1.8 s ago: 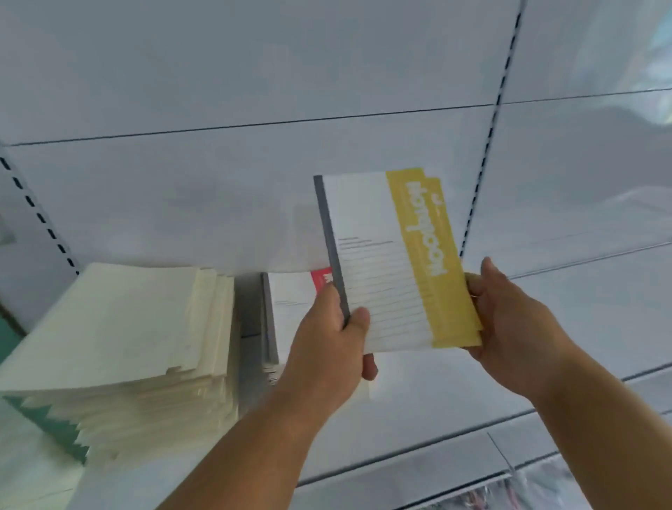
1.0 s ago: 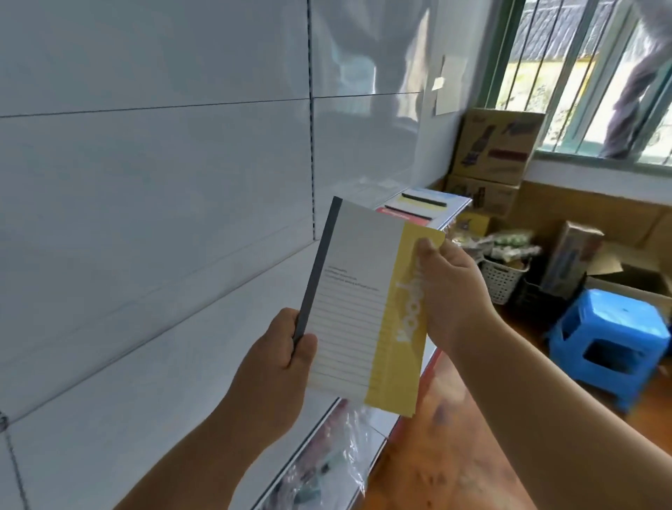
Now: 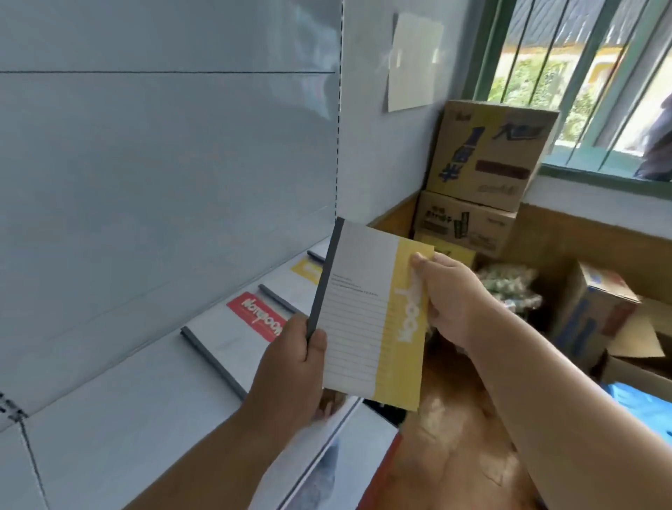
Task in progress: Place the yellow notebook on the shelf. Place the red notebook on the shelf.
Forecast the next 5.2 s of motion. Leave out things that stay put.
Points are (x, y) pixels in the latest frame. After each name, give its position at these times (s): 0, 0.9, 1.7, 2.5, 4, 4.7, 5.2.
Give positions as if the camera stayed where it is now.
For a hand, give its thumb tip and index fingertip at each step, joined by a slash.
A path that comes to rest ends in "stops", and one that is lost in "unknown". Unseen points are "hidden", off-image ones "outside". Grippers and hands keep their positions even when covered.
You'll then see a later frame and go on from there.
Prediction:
yellow-striped notebooks: (370, 313) (321, 294) hidden hidden hidden (317, 284) (317, 284)
left hand: (320, 325)/(330, 335) (318, 299)/(315, 299) unknown
right hand: (409, 253)/(401, 276) (310, 257)/(315, 252) unknown

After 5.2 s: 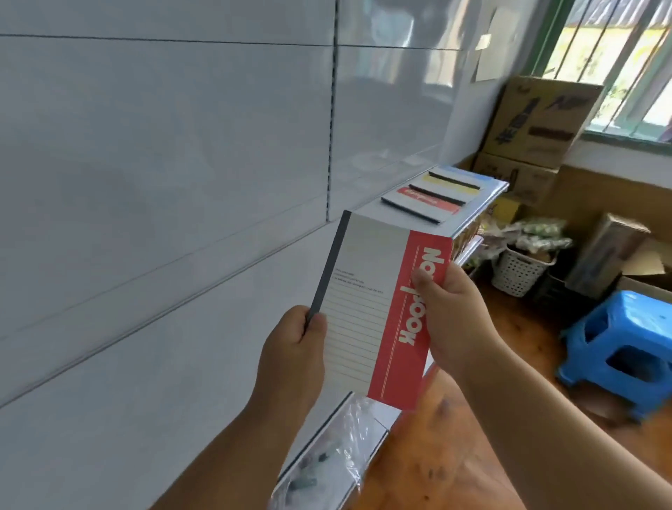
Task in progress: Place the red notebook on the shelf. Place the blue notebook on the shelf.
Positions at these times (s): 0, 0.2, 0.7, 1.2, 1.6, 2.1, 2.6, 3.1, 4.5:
red-striped notebooks: (378, 308) (461, 264) (468, 206) (423, 205) (422, 206) (415, 203) stops
left hand: (315, 309)/(326, 322) (414, 248)/(418, 261) (453, 202)/(456, 209) (423, 208)/(419, 206) (425, 202)/(419, 200) (452, 250)/(457, 256) outside unknown
right hand: (420, 266)/(408, 267) (502, 229)/(490, 230) (490, 177)/(490, 182) (422, 181)/(426, 178) (414, 185)/(419, 178) (431, 218)/(426, 217) (362, 445)/(365, 417) unknown

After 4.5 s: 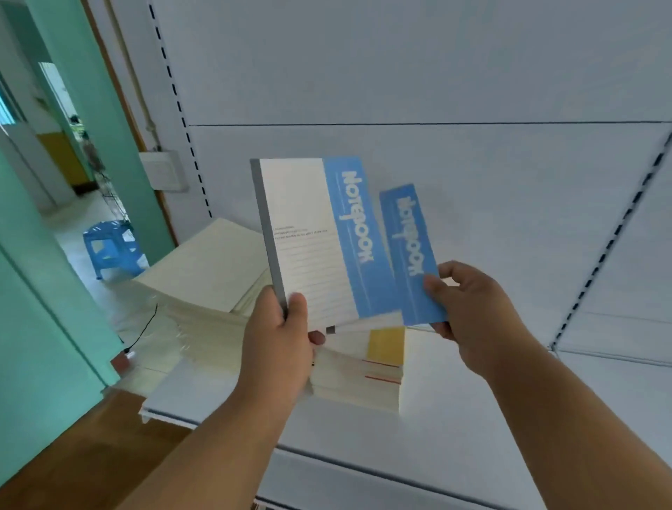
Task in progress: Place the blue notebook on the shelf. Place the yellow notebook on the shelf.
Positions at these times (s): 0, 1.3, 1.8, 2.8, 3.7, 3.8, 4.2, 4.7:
blue-striped notebooks: (341, 247) hidden hidden hidden outside stops

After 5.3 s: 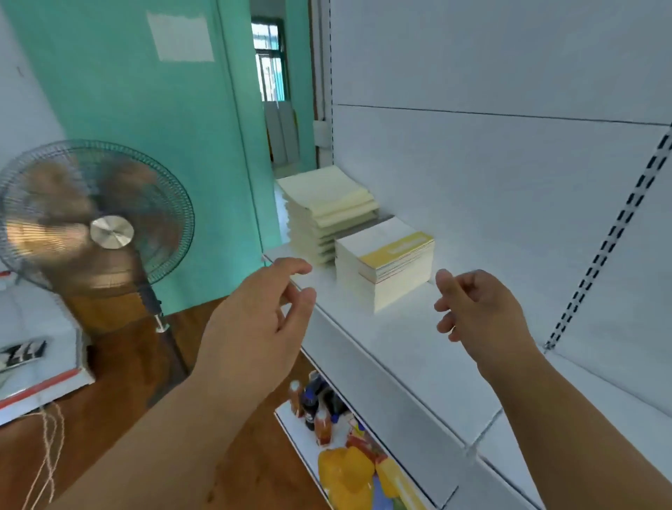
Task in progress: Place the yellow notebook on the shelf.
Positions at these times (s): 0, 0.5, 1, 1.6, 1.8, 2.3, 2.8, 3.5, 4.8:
yellow-striped notebooks: (384, 242) (384, 242) (385, 238) (362, 197) (364, 201) (388, 233) outside hidden hidden
left hand: (312, 289)/(313, 266) (326, 194)/(330, 188) (340, 205)/(349, 197) (336, 196)/(336, 195) (333, 192)/(334, 192) (365, 228)/(368, 220) outside unknown
right hand: (439, 271)/(444, 294) (375, 222)/(396, 258) (403, 240)/(401, 255) (394, 215)/(392, 243) (396, 259)/(393, 268) (421, 227)/(414, 231) unknown

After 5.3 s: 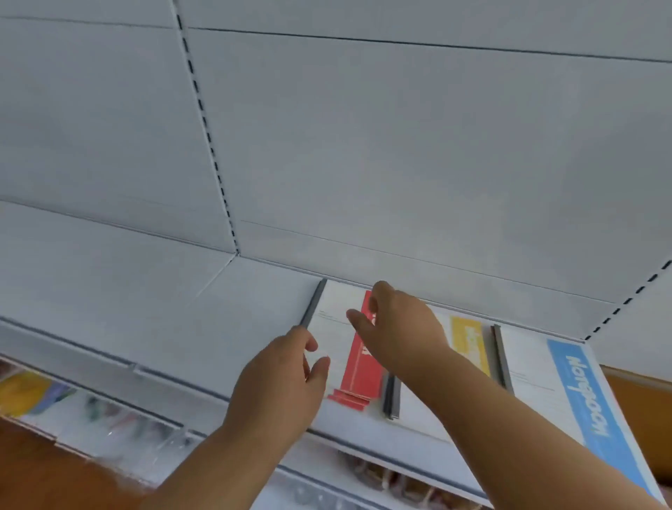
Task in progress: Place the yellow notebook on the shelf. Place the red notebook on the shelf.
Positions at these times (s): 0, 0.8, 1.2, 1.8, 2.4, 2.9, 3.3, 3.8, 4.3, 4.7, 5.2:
red-striped notebooks: outside outside outside outside outside outside outside outside outside (114, 353) (304, 354)
left hand: (332, 351)/(320, 340) outside outside outside outside outside outside outside outside (50, 310)/(66, 313) (221, 333)/(226, 335)
right hand: (350, 307)/(373, 309) outside outside outside outside outside outside outside outside (78, 323)/(89, 321) (326, 303)/(325, 327)

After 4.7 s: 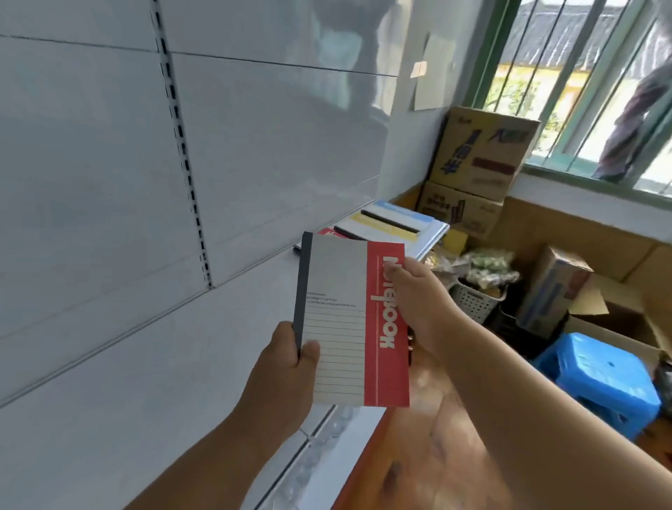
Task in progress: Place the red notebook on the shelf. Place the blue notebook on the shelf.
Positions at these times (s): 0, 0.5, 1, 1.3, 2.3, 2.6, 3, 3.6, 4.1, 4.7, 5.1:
red-striped notebooks: (352, 320) (363, 257) (351, 248) (352, 251) hidden hidden hidden hidden hidden hidden hidden
left hand: (313, 335)/(312, 335) (342, 281)/(345, 279) (345, 261)/(337, 259) (349, 263)/(338, 261) unknown
right hand: (388, 262)/(371, 275) (359, 222)/(366, 234) (333, 224)/(344, 225) (335, 230)/(336, 223) unknown

